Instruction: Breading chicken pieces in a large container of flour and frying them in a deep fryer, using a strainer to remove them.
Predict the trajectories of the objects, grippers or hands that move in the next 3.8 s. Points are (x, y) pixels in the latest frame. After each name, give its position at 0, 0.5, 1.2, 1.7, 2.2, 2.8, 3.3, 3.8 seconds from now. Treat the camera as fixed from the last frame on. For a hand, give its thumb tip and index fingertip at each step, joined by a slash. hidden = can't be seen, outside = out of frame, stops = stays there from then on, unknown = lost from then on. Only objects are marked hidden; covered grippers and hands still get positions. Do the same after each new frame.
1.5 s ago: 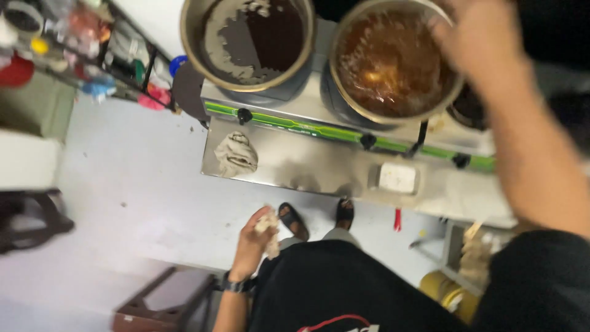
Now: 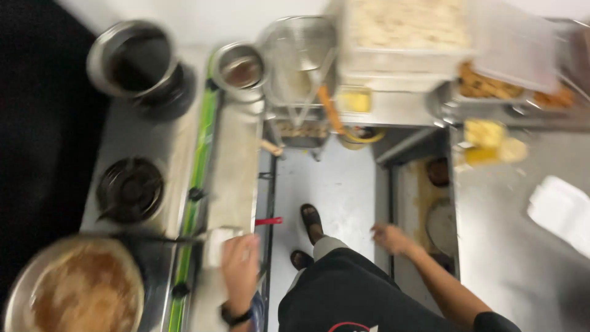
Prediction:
translucent plastic container lid: (513, 44) (513, 44) (470, 12) (405, 15) (407, 19) (399, 23) (399, 23) hidden
left hand: (240, 244)/(239, 251) (342, 210)/(335, 190) (377, 166)/(370, 157) (342, 164)/(339, 159) (334, 169)/(334, 164) (344, 169)/(345, 170) (419, 256)/(432, 268) outside
right hand: (374, 234)/(372, 228) (472, 106)/(470, 107) (442, 51)/(436, 51) (368, 50)/(353, 60) (377, 45)/(366, 65) (386, 59)/(392, 53) (425, 272)/(440, 256) outside

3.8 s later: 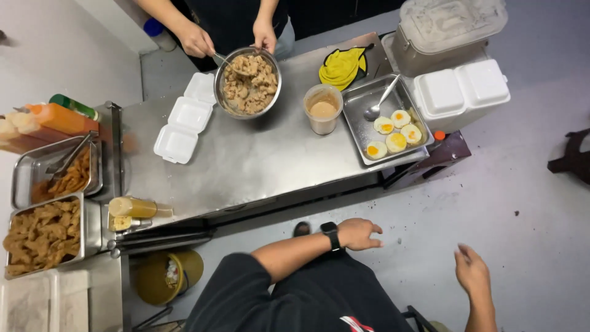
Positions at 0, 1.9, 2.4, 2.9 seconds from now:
left hand: (386, 244)/(386, 235) (463, 209)/(457, 209) (539, 113)/(534, 118) (527, 91)/(521, 98)

